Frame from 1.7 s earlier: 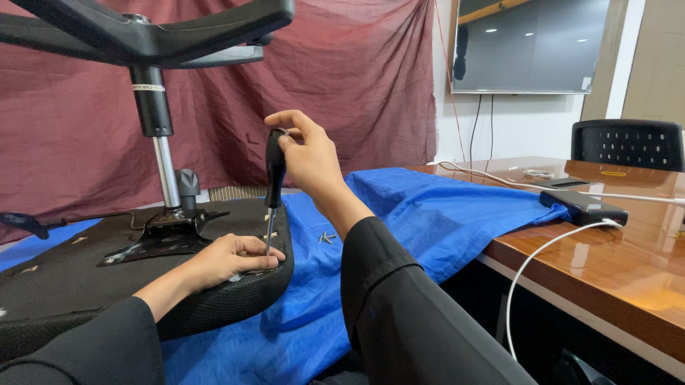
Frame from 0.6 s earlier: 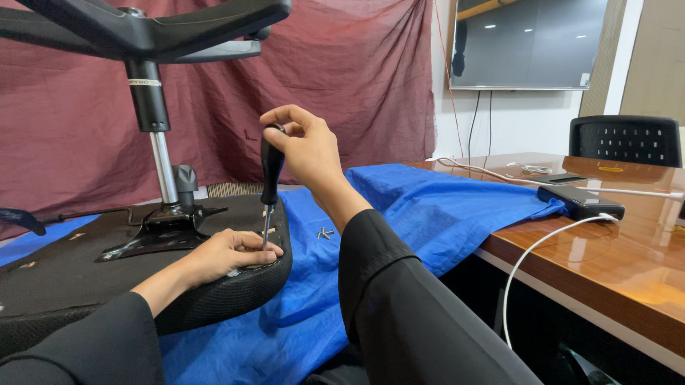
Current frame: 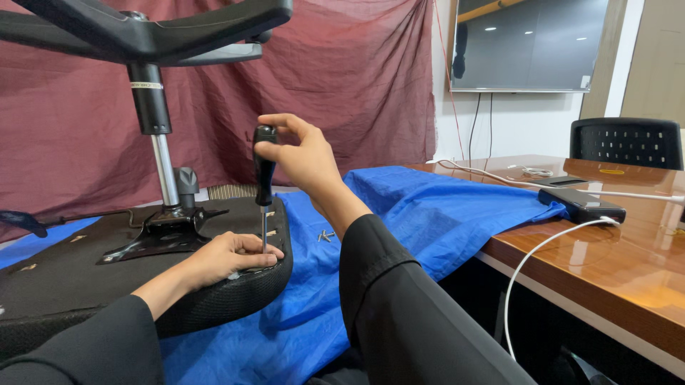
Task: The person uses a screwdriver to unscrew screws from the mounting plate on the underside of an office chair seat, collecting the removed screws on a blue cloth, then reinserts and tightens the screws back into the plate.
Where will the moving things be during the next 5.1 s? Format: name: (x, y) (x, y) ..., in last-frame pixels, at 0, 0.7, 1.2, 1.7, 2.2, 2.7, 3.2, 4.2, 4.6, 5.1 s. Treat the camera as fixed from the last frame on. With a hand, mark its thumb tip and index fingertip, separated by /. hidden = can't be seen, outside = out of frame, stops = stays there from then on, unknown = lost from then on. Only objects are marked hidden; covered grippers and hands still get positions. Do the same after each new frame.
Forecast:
black-handled screwdriver: (263, 189) (272, 188) (268, 189) (273, 191) (270, 191) (271, 190) (272, 190) (255, 179) (248, 178) (244, 174)
left hand: (272, 261)/(279, 258) (273, 261)/(281, 258) (273, 262)/(280, 258) (273, 262)/(279, 258) (273, 261)/(280, 258) (273, 262)/(280, 259) (273, 261)/(279, 258) (266, 257)/(268, 258) (267, 256)/(263, 260) (270, 255)/(271, 260)
right hand: (260, 146)/(260, 120) (273, 136)/(265, 116) (259, 144)/(264, 126) (271, 150)/(274, 135) (267, 142)/(265, 123) (273, 140)/(264, 117) (273, 136)/(268, 115) (249, 144)/(258, 121) (242, 148)/(251, 122) (232, 145)/(239, 118)

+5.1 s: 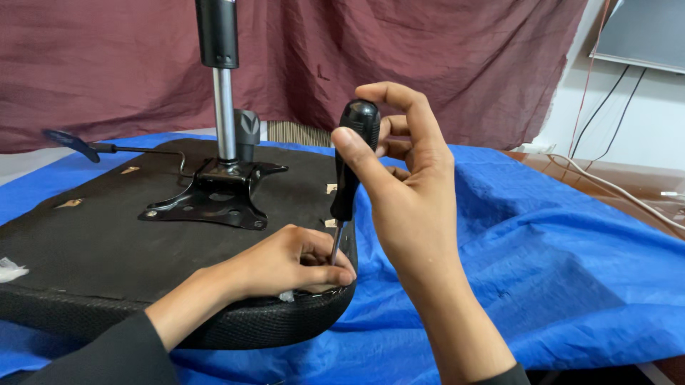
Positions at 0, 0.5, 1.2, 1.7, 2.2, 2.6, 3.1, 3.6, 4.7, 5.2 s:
black-handled screwdriver: (348, 186) (343, 178) (338, 180) (340, 181) (345, 181) (346, 178) (341, 180) (344, 179) (354, 184) (390, 162)
right hand: (339, 135)/(358, 91) (345, 118)/(352, 76) (330, 111)/(331, 79) (342, 112)/(340, 87) (374, 106)/(352, 100) (376, 99)/(359, 92) (355, 106)/(351, 101) (356, 109)/(350, 95) (360, 126)/(365, 90) (434, 90)/(417, 94)

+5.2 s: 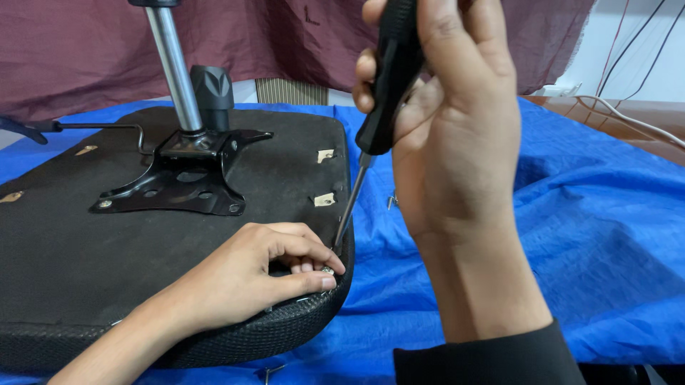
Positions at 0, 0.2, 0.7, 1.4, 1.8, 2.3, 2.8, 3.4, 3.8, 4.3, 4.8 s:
black-handled screwdriver: (379, 120) (369, 132) (353, 138) (345, 138) (345, 134) (342, 137) (341, 136) (347, 139) (333, 139) (330, 138) (324, 135)
left hand: (331, 283)/(342, 272) (327, 285)/(340, 266) (333, 285)/(336, 270) (330, 286)/(341, 271) (330, 287)/(337, 272) (330, 288)/(337, 274) (332, 288)/(338, 274) (330, 288)/(336, 273) (322, 246)/(349, 236) (331, 250)/(337, 243) (325, 238)/(334, 237)
right hand: outside/(414, 2) (426, 10)/(402, 22) (390, 18)/(367, 24) (387, 19)/outside (369, 1)/(356, 5) (341, 10)/(338, 8) (386, 26)/(343, 50) (343, 25)/(324, 37) (373, 19)/(327, 42) (326, 30)/(324, 43) (350, 35)/(311, 69)

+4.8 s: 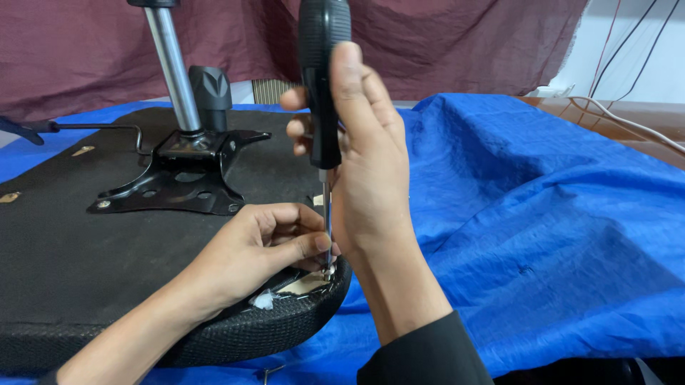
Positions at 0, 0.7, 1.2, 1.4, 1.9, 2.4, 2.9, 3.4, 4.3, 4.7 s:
black-handled screwdriver: (325, 137) (329, 143) (318, 134) (316, 137) (297, 101) (313, 121) (332, 150) (332, 142) (343, 145) (339, 146)
left hand: (325, 237)/(334, 236) (329, 268)/(345, 254) (334, 261)/(336, 263) (330, 263)/(336, 255) (316, 257)/(322, 251) (330, 235)/(349, 256) (335, 246)/(349, 245) (332, 246)/(349, 244) (334, 252)/(349, 248) (337, 254)/(345, 259)
right hand: (352, 42)/(313, 73) (314, 68)/(310, 61) (304, 78)/(303, 69) (293, 77)/(306, 50) (265, 49)/outside (304, 37)/outside (298, 42)/outside (313, 31)/outside (353, 42)/(362, 11) (332, 66)/(364, 4)

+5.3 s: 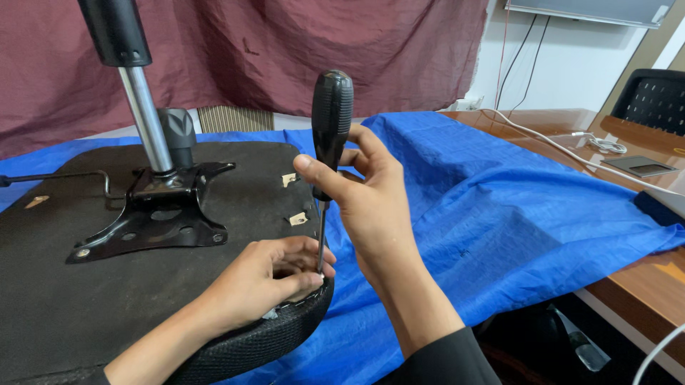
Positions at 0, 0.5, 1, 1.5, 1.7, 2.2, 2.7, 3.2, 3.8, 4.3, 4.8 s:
black-handled screwdriver: (325, 176) (318, 176) (367, 147) (326, 218) (330, 226) (369, 242) (380, 287) (364, 310) stops
small silver screw: (320, 278) (314, 279) (310, 263) (287, 246) (296, 236) (302, 299) (309, 366) (309, 366) outside outside outside
left hand: (319, 279)/(331, 262) (317, 290)/(334, 263) (306, 267)/(314, 253) (288, 233)/(289, 246) (287, 233)/(303, 231) (297, 252)/(308, 214) (295, 250)/(307, 221) (279, 245)/(299, 224) outside/(280, 361) outside outside
right hand: (301, 162)/(314, 139) (306, 173)/(313, 137) (378, 141)/(374, 115) (303, 231)/(307, 243) (299, 240)/(303, 241) (344, 227)/(344, 231) (359, 280)/(360, 275) (349, 325)/(348, 315) (342, 320)/(343, 318) (340, 317)/(343, 319) (342, 314)/(344, 317)

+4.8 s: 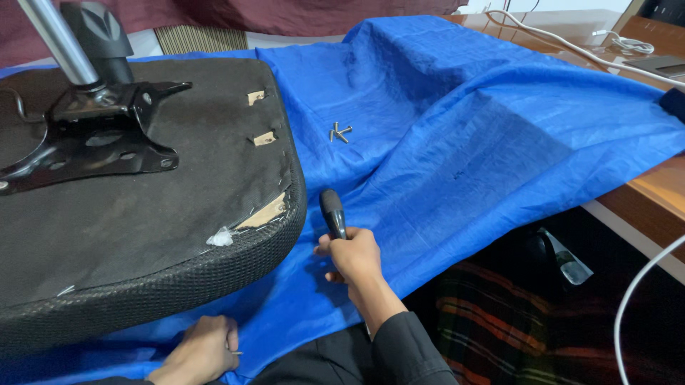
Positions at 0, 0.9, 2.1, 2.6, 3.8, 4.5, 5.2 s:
black-handled screwdriver: (339, 234) (357, 173) (347, 122) (366, 118) (368, 104) (293, 104) (349, 103)
small silver screw: (234, 353) (318, 155) hidden hidden hidden hidden hidden
bunch of silver screws: (339, 133) (339, 133) (333, 111) hidden (348, 104) (336, 94) (336, 94)
small silver screw: hidden hidden (318, 117) (318, 117) (350, 102) hidden hidden
small silver screw: hidden hidden hidden (301, 79) (301, 79) (317, 82) (332, 85)
left hand: (233, 360)/(229, 347) (311, 156)/(309, 148) (266, 122)/(271, 109) (267, 122)/(274, 109) (270, 125)/(276, 116) (271, 124)/(279, 119) (271, 127)/(278, 121)
right hand: (320, 241)/(323, 244) (328, 158)/(311, 147) (342, 105)/(345, 103) (352, 102)/(354, 93) (366, 113)/(372, 113) (295, 115)/(295, 116) (349, 111)/(346, 108)

